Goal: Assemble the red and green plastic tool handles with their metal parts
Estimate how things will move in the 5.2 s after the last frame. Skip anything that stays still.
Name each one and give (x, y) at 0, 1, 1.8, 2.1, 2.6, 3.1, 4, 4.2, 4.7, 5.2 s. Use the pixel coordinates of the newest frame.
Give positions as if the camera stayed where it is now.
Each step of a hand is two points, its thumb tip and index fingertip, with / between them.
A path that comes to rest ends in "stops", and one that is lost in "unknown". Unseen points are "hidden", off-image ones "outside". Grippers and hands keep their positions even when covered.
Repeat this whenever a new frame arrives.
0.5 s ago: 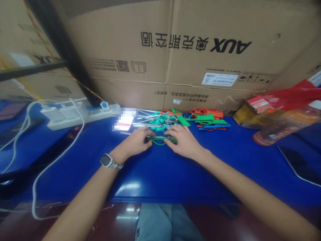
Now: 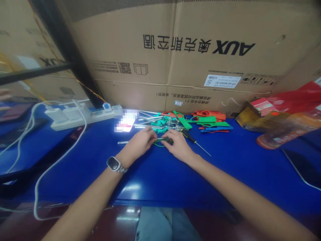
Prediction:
left hand: (155, 138)/(156, 140) (154, 143)/(155, 146) (159, 139)/(158, 143) (158, 140)/(158, 142) (157, 139)/(158, 141) (157, 139)/(157, 141) (154, 141)/(157, 141) (155, 142)/(157, 142) (155, 144)/(159, 142) (167, 141)/(168, 136)
right hand: (161, 141)/(160, 140) (164, 140)/(162, 143) (164, 140)/(160, 142) (164, 142)/(158, 141) (164, 142)/(160, 142) (170, 146)/(160, 133) (173, 142)/(168, 140) (172, 143)/(168, 141) stops

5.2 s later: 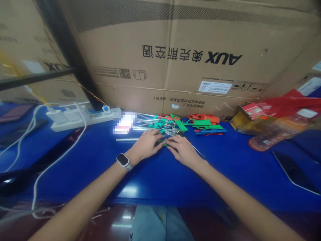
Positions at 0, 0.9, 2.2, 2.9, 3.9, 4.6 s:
left hand: (163, 143)/(164, 138) (161, 148)/(165, 143) (147, 141)/(151, 138) (142, 144)/(150, 139) (151, 133)/(151, 136) (179, 125)/(177, 130)
right hand: (167, 147)/(163, 142) (168, 147)/(164, 142) (172, 148)/(164, 142) (173, 148)/(164, 141) (173, 145)/(166, 136) (187, 128)/(185, 128)

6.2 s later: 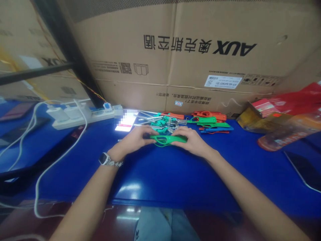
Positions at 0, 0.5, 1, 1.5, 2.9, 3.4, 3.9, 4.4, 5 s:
green handle cover half: (168, 140) (180, 130) (191, 128) (194, 132) stops
small teal plastic trigger: hidden hidden hidden (168, 129) (169, 134) (167, 135) (165, 138) (163, 141) (162, 141)
left hand: (156, 141)/(159, 136) (157, 130)/(156, 129) (160, 130)/(160, 131) (167, 130)/(165, 130) (168, 133)/(168, 137) (163, 134)/(168, 129) (166, 142)/(166, 138) (162, 142)/(164, 139) (156, 140)/(161, 139)
right hand: (171, 143)/(170, 138) (180, 133)/(181, 129) (190, 128)/(194, 128) (172, 135)/(170, 131) (171, 132)/(168, 134) (168, 135)/(166, 132) (168, 135)/(169, 132) (168, 145)/(167, 140) (169, 146)/(167, 140)

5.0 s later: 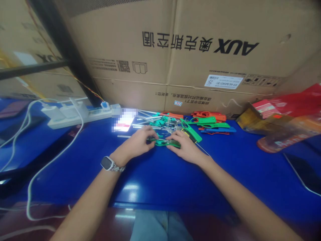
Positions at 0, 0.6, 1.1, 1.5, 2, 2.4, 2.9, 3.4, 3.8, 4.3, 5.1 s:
left hand: (155, 141)/(159, 140) (154, 141)/(156, 139) (155, 140)/(156, 141) (157, 140)/(158, 141) (158, 143)/(160, 145) (159, 149)/(157, 144) (159, 147)/(157, 144) stops

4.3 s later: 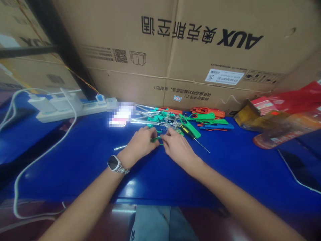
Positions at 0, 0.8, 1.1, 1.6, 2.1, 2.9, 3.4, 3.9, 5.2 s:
green handle half with metal tube: (156, 139) (157, 138) (157, 138) (157, 138) (162, 139) (163, 141) (163, 141) (162, 141) (159, 140)
left hand: (157, 141)/(156, 139) (157, 141)/(156, 139) (158, 141)/(157, 139) (158, 141)/(157, 139) (160, 140)/(161, 137) (163, 142)/(160, 139) (159, 139)/(161, 142) (158, 145)/(161, 143) (162, 142)/(159, 140)
right hand: (165, 141)/(162, 142) (165, 140)/(161, 141) (166, 140)/(162, 141) (166, 139)/(161, 138) (173, 143)/(169, 133) (172, 143)/(170, 137) (172, 143)/(171, 138) (172, 143)/(172, 138) (166, 142)/(163, 145)

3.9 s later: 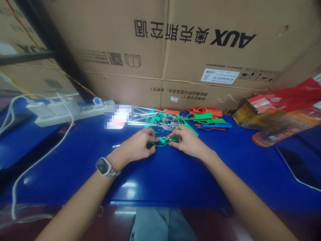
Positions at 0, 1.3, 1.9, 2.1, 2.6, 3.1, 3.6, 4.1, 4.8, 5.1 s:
green handle cover half: (189, 127) (189, 127) (189, 127) (189, 127) (189, 127) (189, 127) (189, 127) (189, 127) (186, 124) (183, 122)
left hand: (155, 146)/(159, 144) (159, 143)/(156, 141) (154, 138)/(154, 139) (152, 139)/(155, 141) (157, 140)/(157, 142) (155, 143)/(157, 140) (159, 145)/(161, 139) (150, 139)/(153, 133) (164, 126)/(168, 128) (156, 119)/(159, 119)
right hand: (170, 144)/(169, 139) (163, 143)/(160, 146) (162, 142)/(162, 137) (162, 143)/(161, 137) (162, 143)/(163, 139) (162, 141)/(163, 138) (163, 141)/(163, 138) (167, 134)/(165, 133) (185, 128)/(186, 123) (183, 126)/(183, 120)

